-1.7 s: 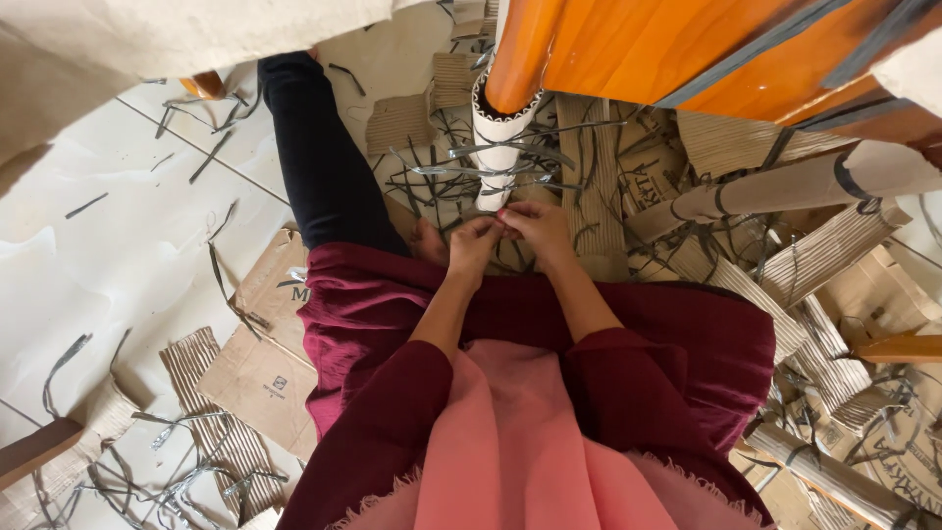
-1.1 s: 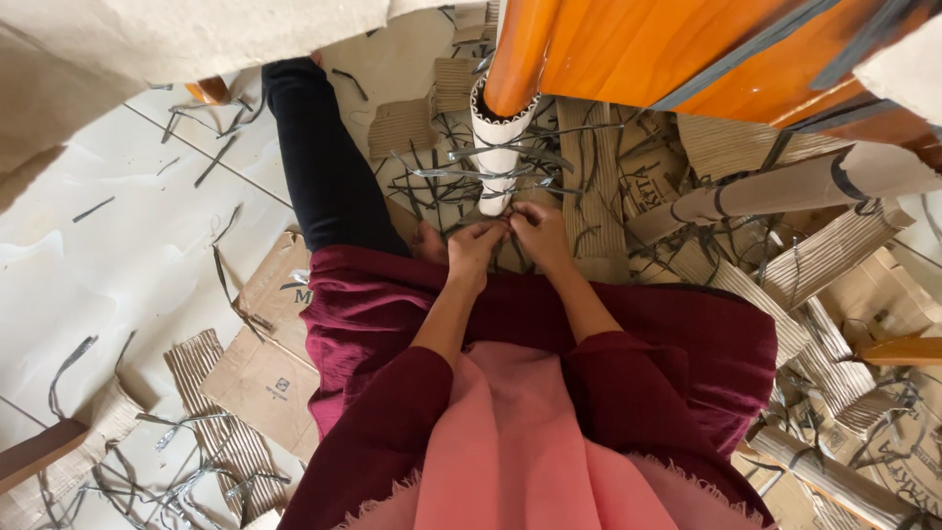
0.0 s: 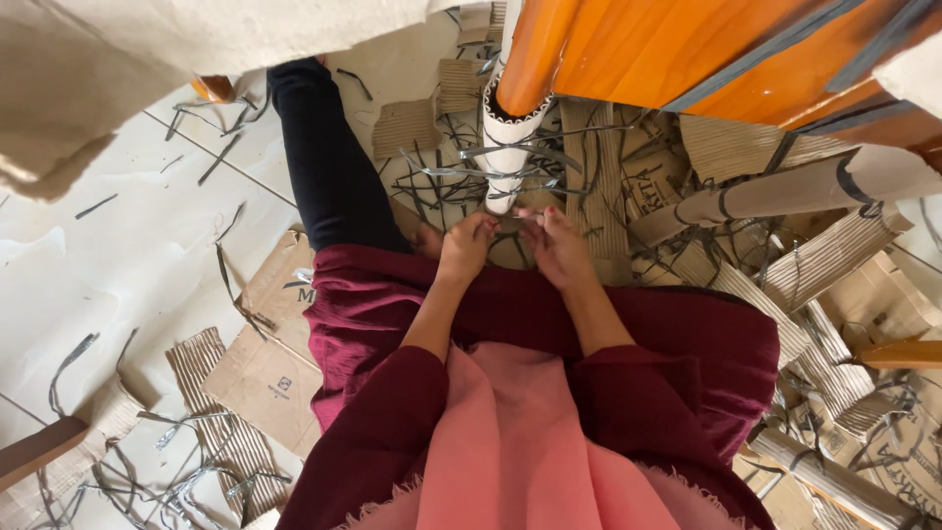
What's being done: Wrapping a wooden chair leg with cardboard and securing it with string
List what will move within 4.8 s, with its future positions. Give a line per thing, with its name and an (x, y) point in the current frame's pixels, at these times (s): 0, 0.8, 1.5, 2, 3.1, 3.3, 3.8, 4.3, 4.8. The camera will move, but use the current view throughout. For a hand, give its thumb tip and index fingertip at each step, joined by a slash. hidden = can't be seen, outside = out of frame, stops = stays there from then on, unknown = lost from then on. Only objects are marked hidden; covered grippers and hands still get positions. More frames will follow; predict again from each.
left hand: (487, 224)/(496, 225) (476, 213)/(484, 217) (484, 209)/(480, 205) (495, 217)/(492, 213) (502, 210)/(499, 208) (505, 212)/(501, 208) (512, 212)/(503, 208) (510, 216)/(500, 212) (500, 219)/(497, 211)
right hand: (547, 206)/(540, 218) (547, 191)/(547, 207) (502, 210)/(513, 205) (506, 208)/(516, 202) (510, 208)/(520, 199) (495, 236)/(506, 236) (521, 203)/(520, 196) (509, 214)/(510, 204) (502, 212)/(501, 204)

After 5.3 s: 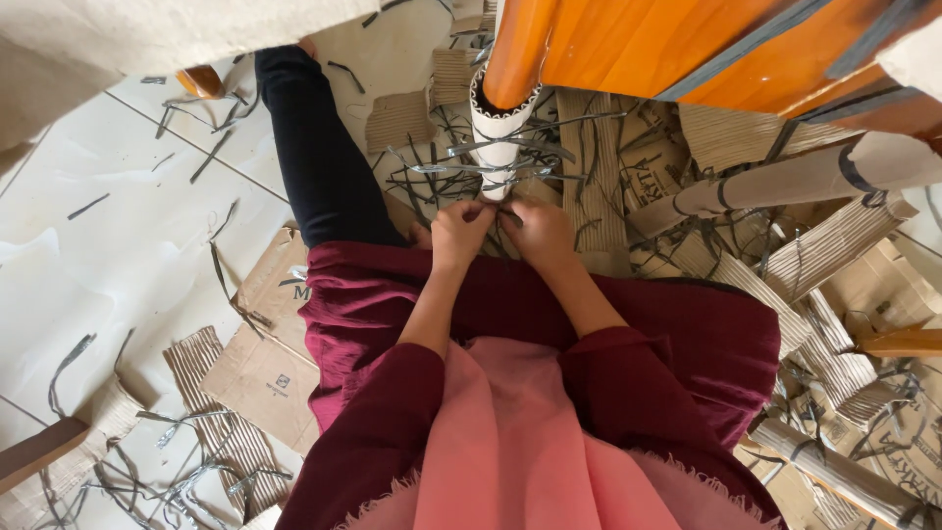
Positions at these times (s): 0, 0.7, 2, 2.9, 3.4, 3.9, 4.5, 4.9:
small black cutter: hidden hidden hidden hidden hidden (563, 246) (539, 255) (532, 259)
left hand: (493, 208)/(486, 207) (491, 214)/(489, 211) (495, 215)/(496, 211) (483, 218)/(489, 221) (504, 258)/(509, 241) (502, 271)/(509, 254) (510, 263)/(510, 256) (511, 265)/(525, 255)
right hand: (497, 218)/(507, 210) (497, 208)/(499, 205) (506, 208)/(499, 206) (510, 193)/(509, 195) (569, 219)/(566, 226) (560, 256)/(560, 234) (515, 259)/(529, 235) (517, 258)/(519, 248)

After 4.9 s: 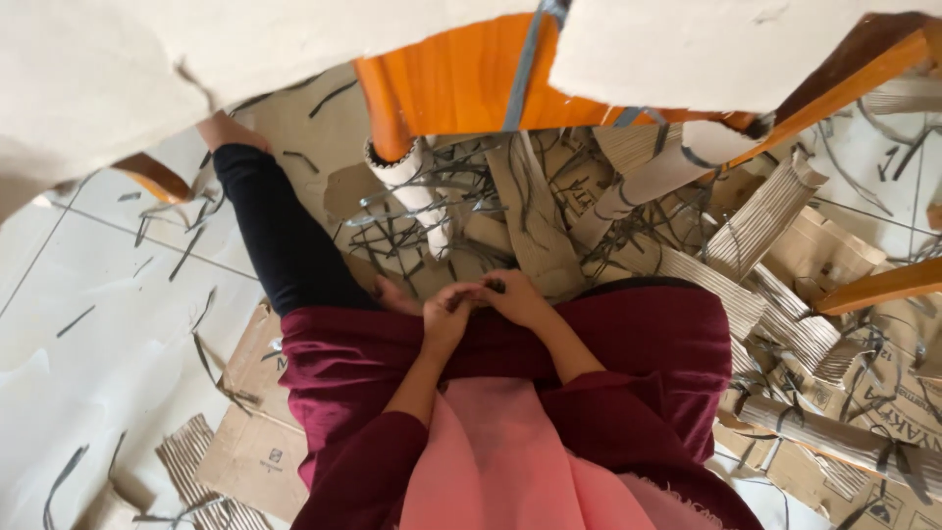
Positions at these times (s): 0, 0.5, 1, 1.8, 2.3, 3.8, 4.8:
long corrugated cardboard strip: (533, 213) (533, 213) (529, 223) (510, 263) (493, 298) (489, 323) (518, 292)
small black cutter: (492, 286) (488, 291) (485, 292) (471, 333) (472, 356) hidden (467, 373)
left hand: (473, 295)/(482, 283) (497, 299)/(497, 271) (506, 285)/(497, 268) (484, 342)/(478, 288) (506, 378)/(473, 306) (488, 275)/(469, 271) (521, 315)/(518, 311)
right hand: (477, 287)/(478, 278) (553, 237)/(550, 228) (521, 265)/(530, 258) (500, 220)/(537, 240) (511, 260)/(513, 273) (506, 240)/(509, 251) (485, 365)/(481, 351)

